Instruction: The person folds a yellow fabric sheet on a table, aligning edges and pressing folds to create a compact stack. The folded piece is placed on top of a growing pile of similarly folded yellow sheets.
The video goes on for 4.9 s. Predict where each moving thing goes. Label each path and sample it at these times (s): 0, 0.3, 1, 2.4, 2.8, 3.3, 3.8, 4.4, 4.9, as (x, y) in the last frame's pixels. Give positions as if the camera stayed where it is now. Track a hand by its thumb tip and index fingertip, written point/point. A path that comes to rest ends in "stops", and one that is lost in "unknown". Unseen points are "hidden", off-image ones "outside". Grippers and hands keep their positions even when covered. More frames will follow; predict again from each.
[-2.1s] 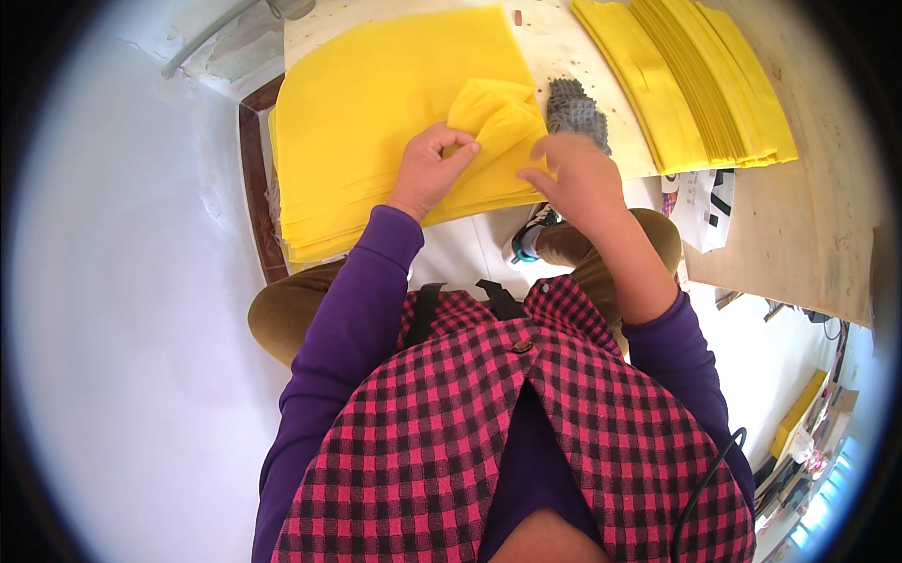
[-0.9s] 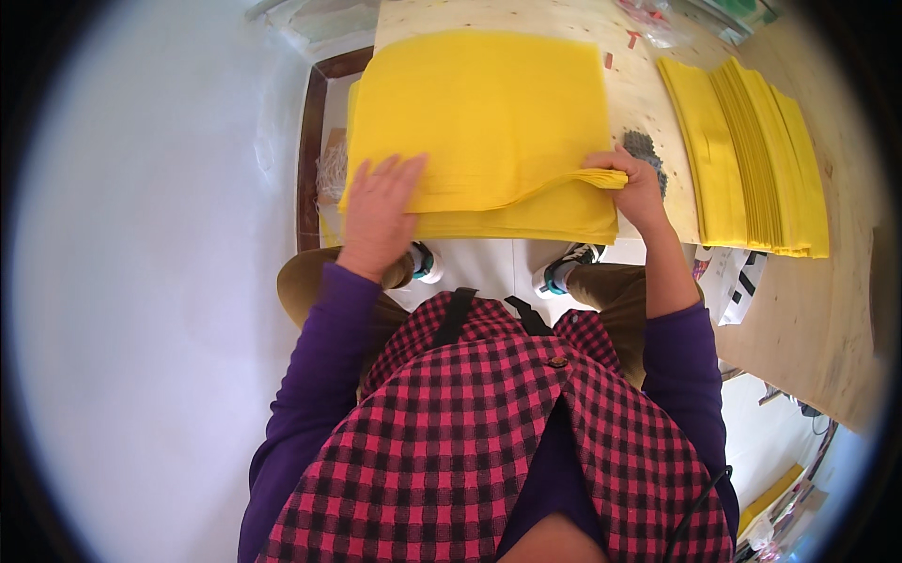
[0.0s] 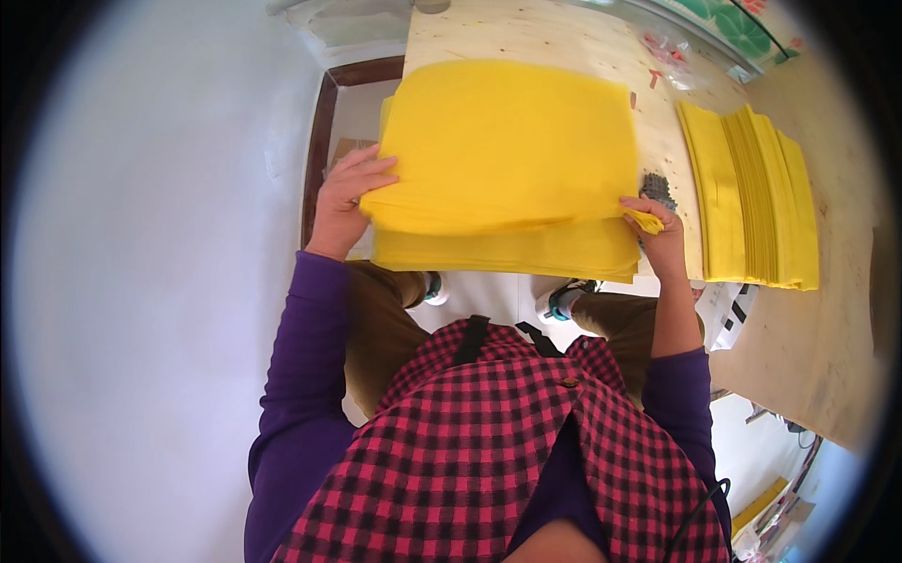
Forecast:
bundle of yellow fabric sheets: (507, 148) (509, 138) (511, 161) (517, 168) (513, 166) (512, 153) stops
left hand: (386, 189)/(398, 176) (386, 173)/(393, 153) (413, 196)/(385, 143) (422, 209)/(411, 152) (410, 209)/(408, 169) (384, 188)/(389, 176) (387, 173)/(383, 192) (386, 187)/(375, 194) (389, 188)/(376, 193)
right hand: (627, 216)/(625, 207) (633, 203)/(637, 197) (630, 209)/(654, 175) (618, 219)/(645, 174) (622, 221)/(625, 201) (634, 208)/(633, 194) (629, 200)/(627, 199) (627, 200)/(630, 210) (528, 202)/(544, 153)

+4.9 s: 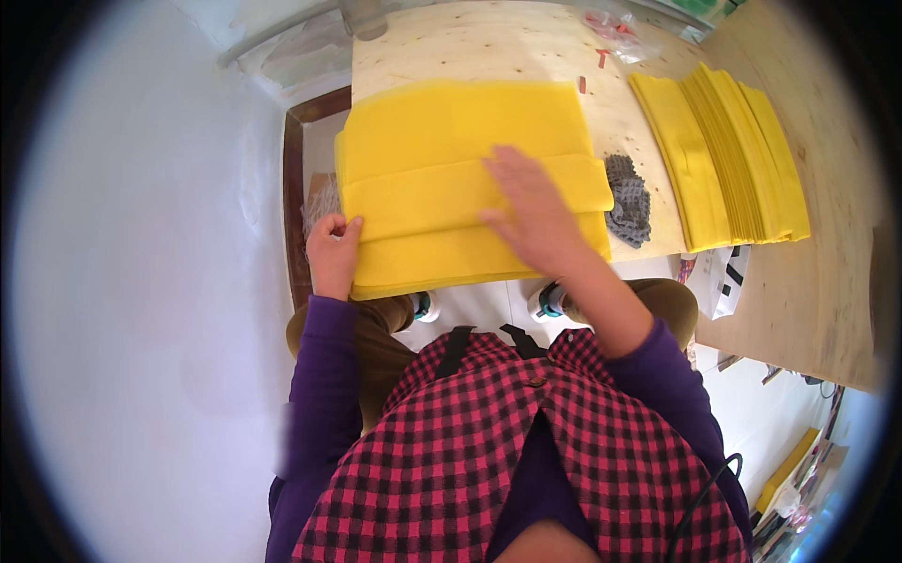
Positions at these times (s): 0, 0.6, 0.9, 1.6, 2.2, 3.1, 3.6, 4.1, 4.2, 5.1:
left hand: (356, 220)/(345, 226) (354, 224)/(346, 226) (418, 210)/(409, 176) (440, 199)/(413, 161) (446, 199)/(417, 161) (354, 240)/(361, 230) (350, 227)/(348, 220) (346, 193)/(348, 189) (347, 178)/(349, 175) (354, 163)/(363, 161)
right hand: (484, 212)/(492, 160) (549, 180)/(584, 147) (546, 180)/(584, 147) (542, 181)/(577, 148) (500, 199)/(526, 152) (603, 206)/(587, 212) (601, 200)/(596, 209) (603, 166)/(598, 175) (598, 156)/(593, 164) (582, 144)/(587, 134)

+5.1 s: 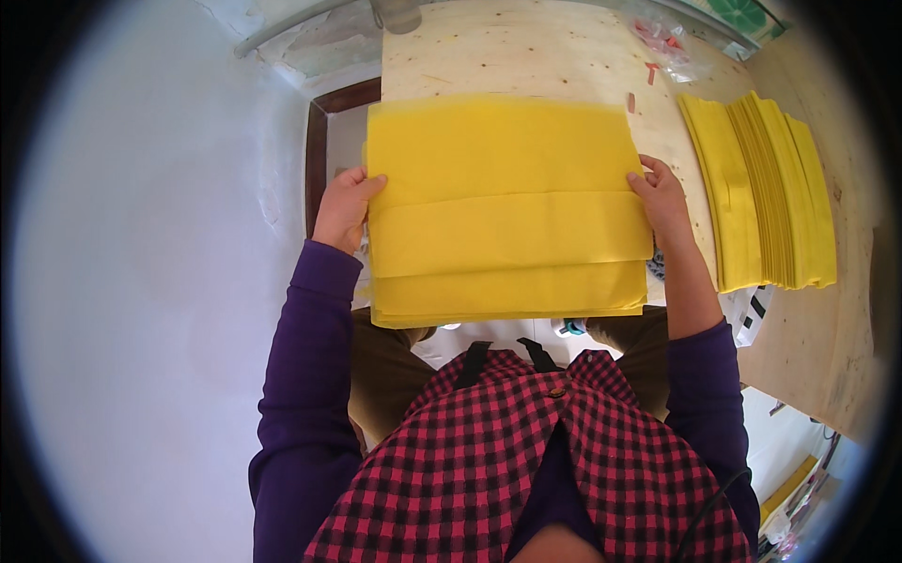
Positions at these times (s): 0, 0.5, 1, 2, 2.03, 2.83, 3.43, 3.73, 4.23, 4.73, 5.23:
left hand: (383, 174)/(392, 171) (386, 152)/(393, 146) (377, 154)/(383, 143) (370, 172)/(377, 163) (370, 172)/(377, 163) (379, 186)/(383, 179) (387, 186)/(390, 180) (387, 186)/(390, 178) (388, 184)/(390, 176) (380, 185)/(388, 177) (372, 175)/(388, 144)
right hand: (628, 172)/(633, 159) (627, 150)/(629, 141) (627, 147)/(629, 143) (628, 162)/(626, 160) (629, 163)/(627, 161) (644, 169)/(638, 161) (667, 140)/(655, 131) (583, 104)/(576, 101) (554, 174)/(555, 142) (541, 193)/(538, 153) (535, 194)/(535, 155)

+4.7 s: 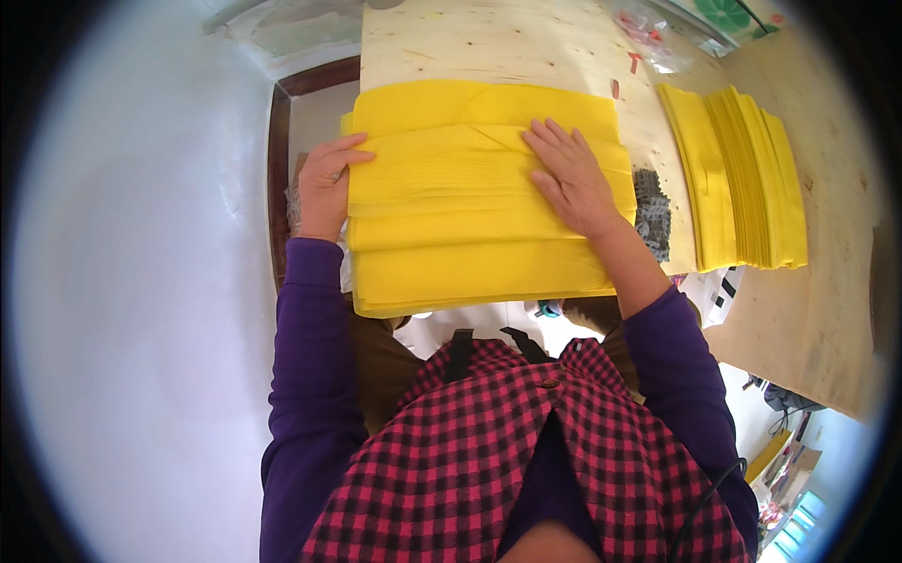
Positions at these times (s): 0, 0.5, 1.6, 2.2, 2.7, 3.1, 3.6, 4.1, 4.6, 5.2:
left hand: (357, 162)/(367, 154) (359, 145)/(381, 111) (484, 157)/(452, 123) (484, 159)/(452, 124) (480, 158)/(453, 124) (477, 160)/(450, 126) unknown
right hand: (531, 172)/(527, 132) (524, 173)/(524, 134) (528, 167)/(527, 134) (516, 155)/(517, 122) (509, 169)/(518, 127) (480, 182)/(490, 135) (566, 169)/(598, 139) (511, 136)/(546, 99) (524, 156)/(555, 124) (498, 154)/(530, 114)

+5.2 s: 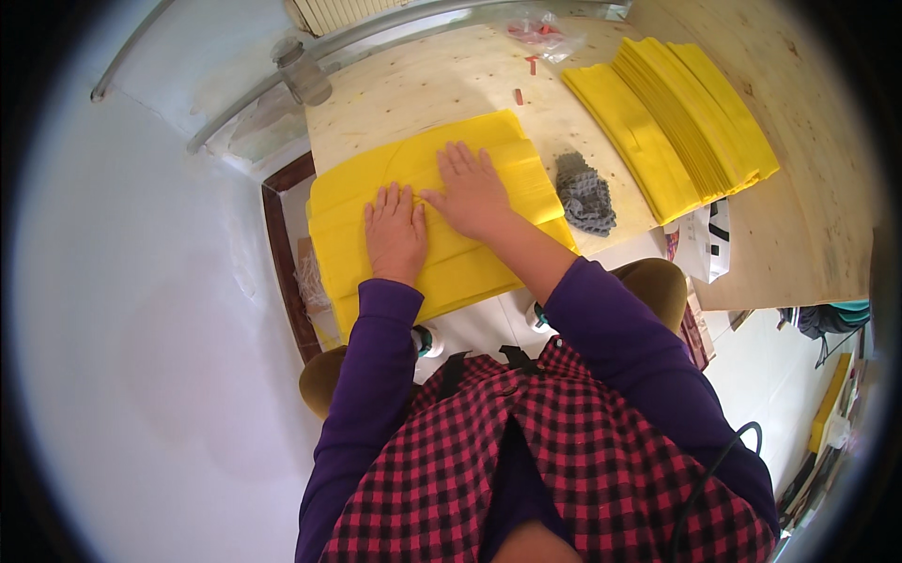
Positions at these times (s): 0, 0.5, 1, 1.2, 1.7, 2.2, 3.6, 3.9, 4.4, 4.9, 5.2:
bundle of yellow fabric sheets: (433, 214) (433, 214) (433, 214) (433, 214) (433, 214) (433, 214) (500, 233) (553, 265) (641, 187) (643, 140) (635, 133)
left hand: (419, 208)/(406, 188) (419, 207)/(406, 186) (415, 209)/(377, 190) (403, 219)/(363, 202) (382, 222)/(340, 213) unknown
right hand: (428, 193)/(447, 151) (464, 189)/(488, 147) (468, 188)/(489, 146) (468, 188)/(490, 146) (461, 185)/(484, 144) (490, 184)/(505, 147) (588, 178)/(591, 168) (656, 258)/(657, 247) (707, 247)/(707, 236) (696, 196)/(703, 185) (686, 186)/(693, 178)

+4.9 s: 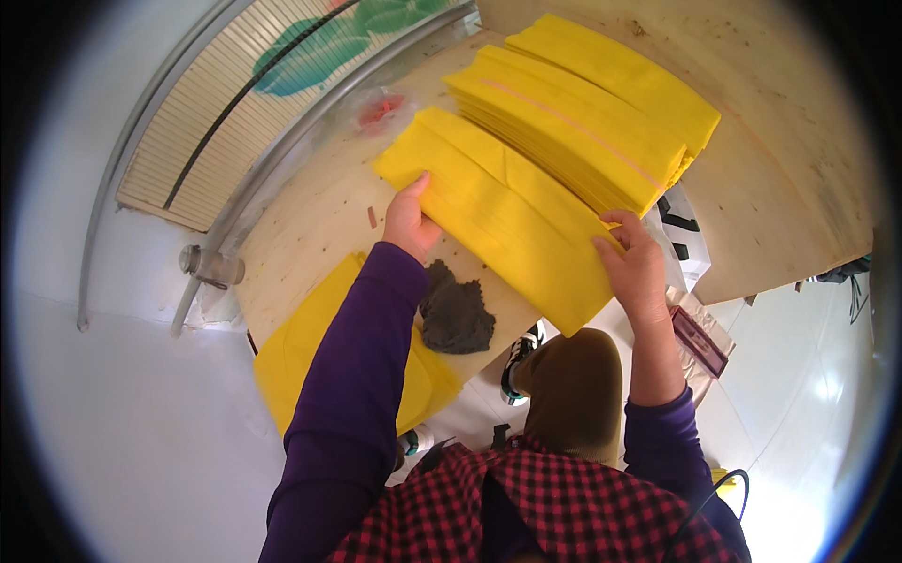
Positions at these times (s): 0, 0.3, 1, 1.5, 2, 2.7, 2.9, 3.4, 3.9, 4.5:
bundle of yellow fabric sheets: (500, 208) (501, 193) (508, 198) (526, 210) stops
left hand: (425, 170)/(434, 163) (438, 155)/(444, 150) (434, 166)/(411, 149) (513, 197)/(510, 164) (511, 197)/(508, 166) (523, 204)/(522, 172) (528, 206)/(526, 172) (392, 311)/(384, 256) (364, 462)/(341, 432) (424, 433)/(393, 401)
right hand: (600, 240)/(607, 218) (589, 227)/(595, 210) (596, 232)/(600, 217) (608, 280)/(619, 263) (554, 320)/(560, 327) (556, 322)/(554, 319) (575, 315)/(572, 317) (598, 340)/(596, 346) (569, 332)/(572, 332) (525, 281)/(532, 267)

